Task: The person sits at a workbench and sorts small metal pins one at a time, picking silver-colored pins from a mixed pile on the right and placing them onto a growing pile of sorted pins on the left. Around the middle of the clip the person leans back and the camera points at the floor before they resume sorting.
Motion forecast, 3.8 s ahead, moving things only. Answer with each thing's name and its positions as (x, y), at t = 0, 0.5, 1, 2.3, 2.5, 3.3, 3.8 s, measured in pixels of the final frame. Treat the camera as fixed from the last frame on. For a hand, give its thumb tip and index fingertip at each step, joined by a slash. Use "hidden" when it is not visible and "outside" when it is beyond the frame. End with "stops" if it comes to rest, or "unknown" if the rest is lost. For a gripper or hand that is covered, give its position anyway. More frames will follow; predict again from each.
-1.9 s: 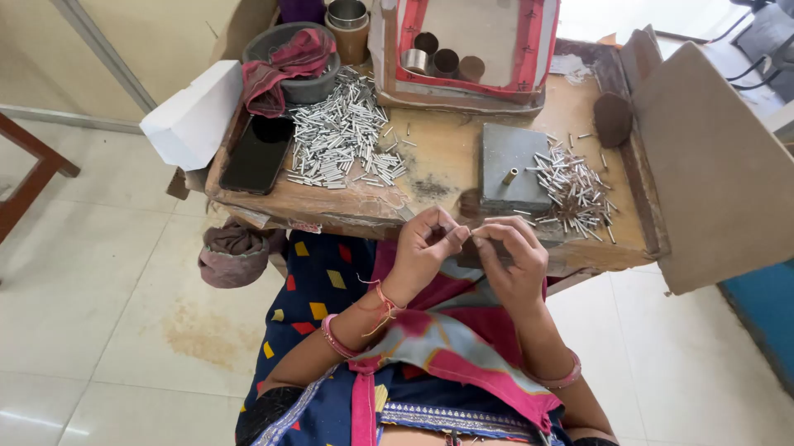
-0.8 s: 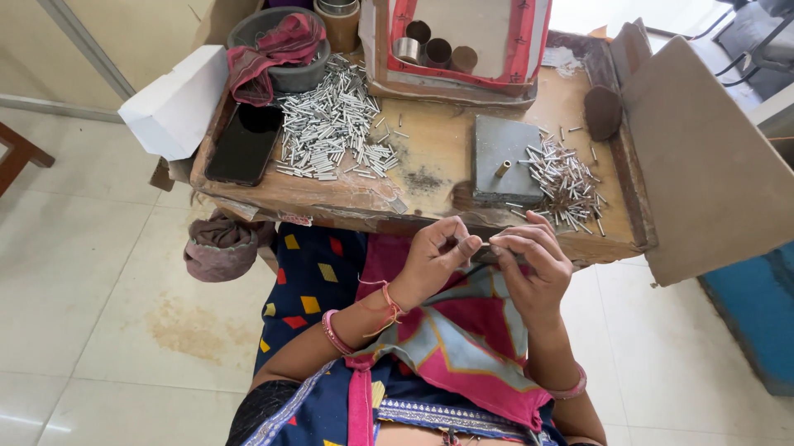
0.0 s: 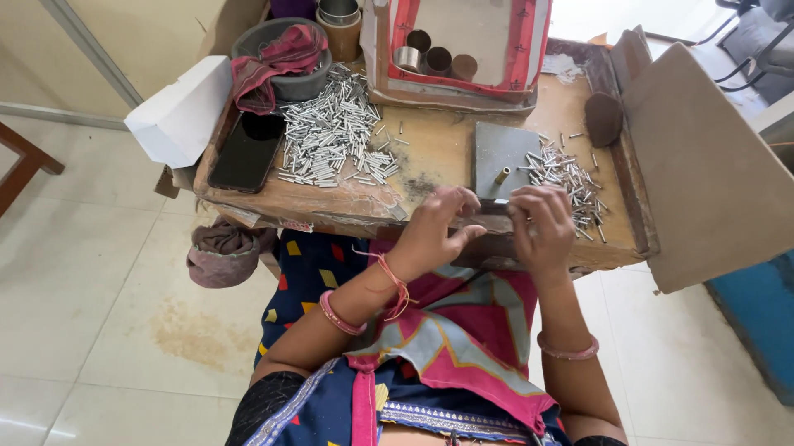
small silver pin: hidden hidden hidden hidden hidden (483, 226) (460, 196)
left hand: (483, 231)/(473, 207) (473, 164)/(465, 165) (454, 177)/(454, 173) (467, 162)/(467, 164) (467, 178)/(462, 171) (480, 231)/(474, 233) (434, 184)/(431, 172)
right hand: (513, 201)/(515, 199) (488, 199)/(484, 192) (463, 192)/(462, 180) (466, 240)/(467, 225) (473, 234)/(472, 225) (489, 242)/(491, 224) (472, 204)/(469, 197)

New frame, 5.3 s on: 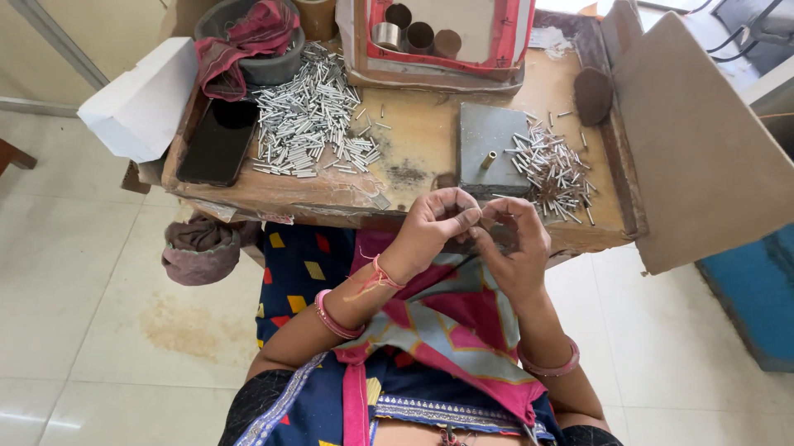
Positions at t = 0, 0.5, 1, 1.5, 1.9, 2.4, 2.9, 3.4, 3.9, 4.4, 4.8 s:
small silver pin: (480, 217) (490, 202) (497, 165) (479, 164) (483, 167) (491, 176) (501, 186) (492, 208) (470, 219) (488, 230) (488, 228)
left hand: (476, 213)/(473, 217) (487, 171)/(480, 143) (486, 177)/(476, 168) (478, 178)/(476, 164) (481, 179)/(472, 166) (477, 177)/(471, 166) (491, 194)/(486, 187) (457, 201)/(455, 200) (465, 221)/(468, 223) (388, 132)/(389, 119) (395, 148)/(399, 135)
right hand: (475, 227)/(495, 205) (501, 204)/(497, 200) (508, 163)/(504, 160) (484, 173)/(487, 156) (492, 182)/(489, 154) (483, 165)/(484, 156) (517, 183)/(511, 185) (505, 208)/(505, 204) (476, 229)/(479, 214) (494, 229)/(495, 221) (496, 225)/(498, 219)

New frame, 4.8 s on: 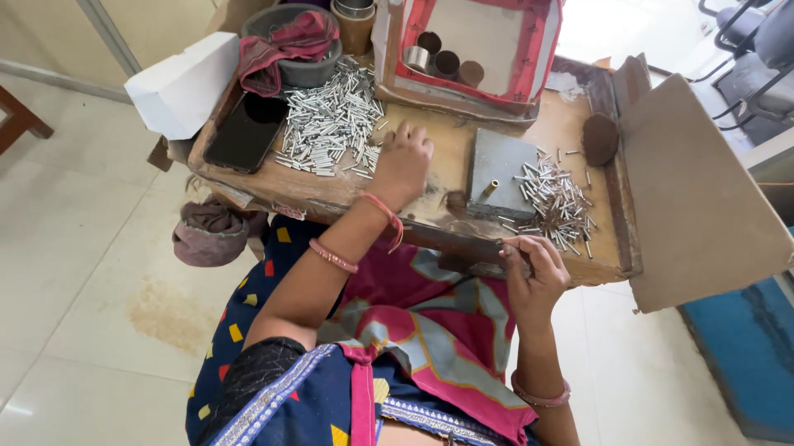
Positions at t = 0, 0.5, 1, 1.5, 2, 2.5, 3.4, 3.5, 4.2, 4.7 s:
small silver pin: (501, 247) (517, 233) (517, 241) (517, 251) (519, 265) (513, 259) (517, 262) (516, 261) (524, 268) (519, 252)
left hand: (418, 164)/(423, 153) (506, 240)/(511, 233) (505, 257)/(517, 243) (507, 259)/(509, 250) (512, 266)/(504, 260) (507, 265)/(500, 258) (511, 262)/(499, 263) (511, 263)/(500, 261) (519, 269)/(506, 270) (512, 256)/(501, 257)
right hand: (509, 244)/(512, 239) (525, 240)/(518, 238) (520, 255)/(509, 248) (533, 270)/(530, 260) (536, 269)/(534, 262) (519, 267)/(523, 255) (522, 269)/(528, 258) (523, 269)/(527, 257) (525, 271)/(534, 264) (522, 258)/(528, 249)

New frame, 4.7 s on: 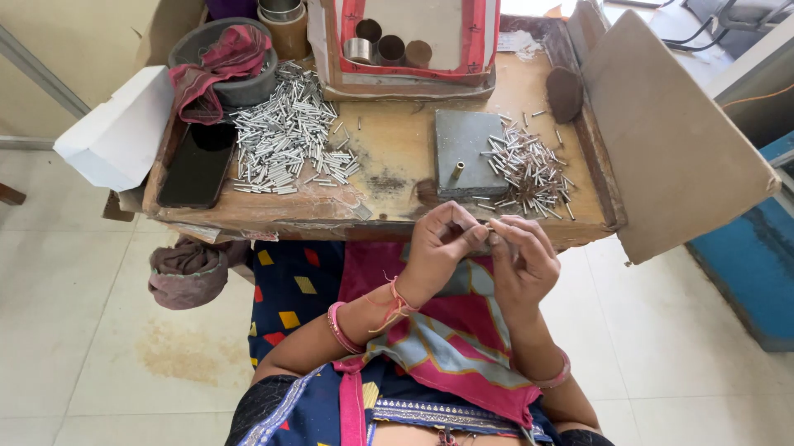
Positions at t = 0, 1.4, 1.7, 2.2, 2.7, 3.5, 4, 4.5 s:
left hand: (484, 232)/(474, 236) (414, 153)/(433, 149) (414, 187)/(417, 176) (424, 190)/(420, 182) (435, 164)/(430, 156) (450, 222)/(452, 217) (372, 174)/(375, 170) (406, 159)/(402, 146)
right hand: (493, 233)/(497, 223) (430, 190)/(424, 180) (430, 190)/(431, 184) (453, 182)/(454, 176) (439, 229)/(438, 217) (469, 224)/(462, 223) (444, 315)/(439, 312) outside

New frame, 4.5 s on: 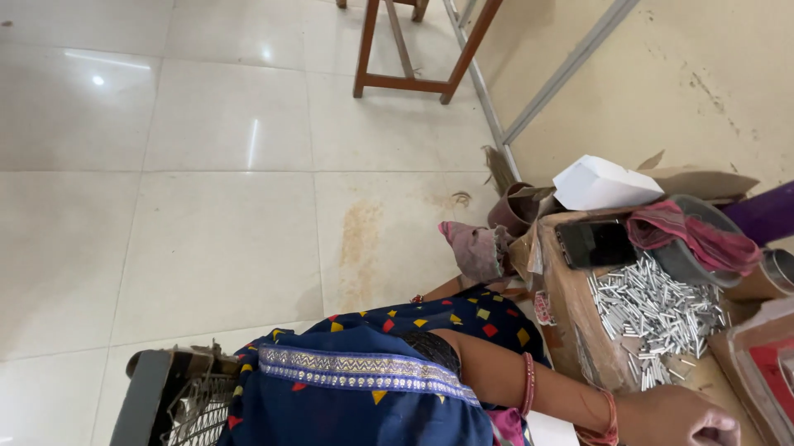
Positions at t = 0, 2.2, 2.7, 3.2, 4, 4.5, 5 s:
left hand: outside/(722, 441) (667, 408)/(684, 403) outside/(733, 437) outside outside outside outside

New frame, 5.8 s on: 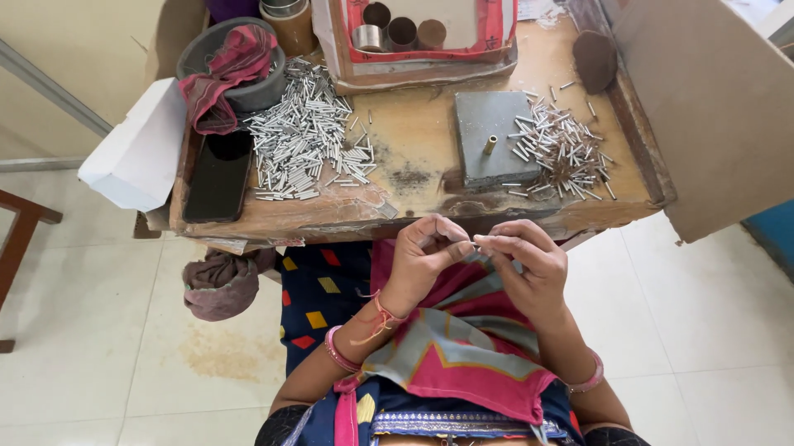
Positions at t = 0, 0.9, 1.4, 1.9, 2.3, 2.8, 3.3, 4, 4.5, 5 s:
small silver pin: (475, 243) (482, 247) (482, 244) (494, 169) hidden hidden hidden hidden hidden hidden
left hand: (468, 245)/(459, 243) (475, 243)/(467, 250) (478, 243)/(467, 247) (457, 204)/(448, 181) (459, 159)/(451, 151) (435, 173)/(435, 166) (438, 187)/(434, 177) (443, 167)/(444, 168) (458, 250)/(490, 221) (455, 241)/(456, 236)
right hand: (487, 248)/(483, 236) (488, 251)/(495, 244) (485, 246)/(490, 239) (501, 175)/(501, 176) (467, 173)/(464, 166) (450, 180)/(450, 171) (464, 176)/(465, 169) (461, 232)/(458, 226) (483, 242)/(478, 236) (470, 247)/(477, 230)

